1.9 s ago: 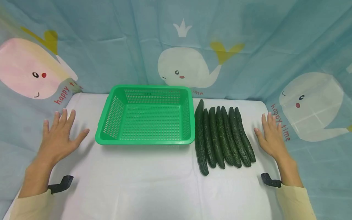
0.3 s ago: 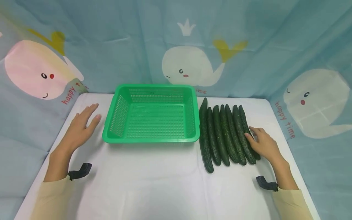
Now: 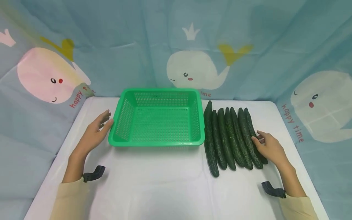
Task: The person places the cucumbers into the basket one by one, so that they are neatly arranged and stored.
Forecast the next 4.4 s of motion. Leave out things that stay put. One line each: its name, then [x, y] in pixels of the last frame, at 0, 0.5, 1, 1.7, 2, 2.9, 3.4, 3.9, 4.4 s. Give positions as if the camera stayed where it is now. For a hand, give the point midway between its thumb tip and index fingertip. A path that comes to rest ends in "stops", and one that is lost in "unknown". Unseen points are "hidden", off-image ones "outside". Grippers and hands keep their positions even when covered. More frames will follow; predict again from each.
dark green cucumber: [254, 135] [253, 135] [259, 137] [229, 127] [218, 119] [170, 116] [158, 125] [157, 135] [162, 138]
left hand: [104, 115] [108, 117] [111, 121] stops
right hand: [253, 136] [254, 137] [259, 137] [229, 123] [218, 120] [174, 119] [161, 126] [158, 130] [164, 129]

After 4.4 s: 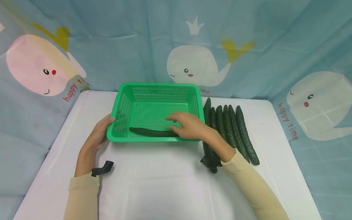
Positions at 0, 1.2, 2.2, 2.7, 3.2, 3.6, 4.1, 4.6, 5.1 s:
right hand: [164, 125] [205, 119] [231, 122] [243, 123] [244, 127] [243, 130] [244, 133] stops

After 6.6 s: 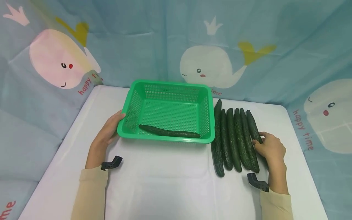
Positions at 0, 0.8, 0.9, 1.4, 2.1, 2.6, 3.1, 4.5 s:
dark green cucumber: [257, 139] [257, 139] [257, 139] [257, 139] [257, 139] [259, 140] [252, 132] [202, 113]
right hand: [256, 139] [256, 138] [256, 138] [256, 138] [256, 138] [257, 138] [251, 131] [205, 116]

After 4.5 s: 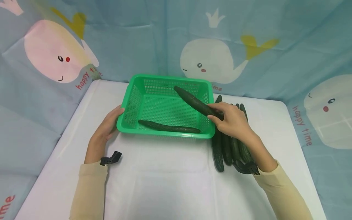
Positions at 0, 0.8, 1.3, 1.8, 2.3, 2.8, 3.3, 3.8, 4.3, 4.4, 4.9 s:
dark green cucumber: [203, 108] [180, 108] [173, 108] [167, 110] [169, 120] stops
right hand: [205, 112] [183, 110] [173, 109] [163, 111] [164, 113] [170, 112] [180, 113] [193, 111] [214, 115] [218, 116] [233, 120]

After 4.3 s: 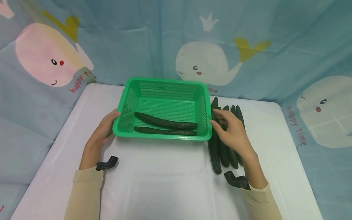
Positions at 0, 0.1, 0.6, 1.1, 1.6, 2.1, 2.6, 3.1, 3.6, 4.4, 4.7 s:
dark green cucumber: [241, 119] [241, 119] [241, 119] [241, 119] [241, 119] [243, 137] [244, 138] [247, 140] [247, 140] [250, 140] [252, 137]
right hand: [210, 117] [214, 118] [229, 122] [235, 123] [243, 127] [240, 130] [242, 134] [246, 137] [245, 137] [249, 138] [250, 134]

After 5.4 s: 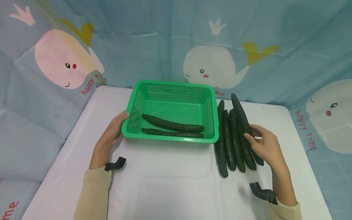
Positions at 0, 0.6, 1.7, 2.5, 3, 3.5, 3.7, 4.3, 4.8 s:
dark green cucumber: [247, 130] [230, 122] [196, 108] [175, 106] [172, 115] stops
right hand: [245, 130] [230, 125] [197, 111] [176, 107] [174, 106] [190, 110] [194, 112] [212, 115] [229, 121]

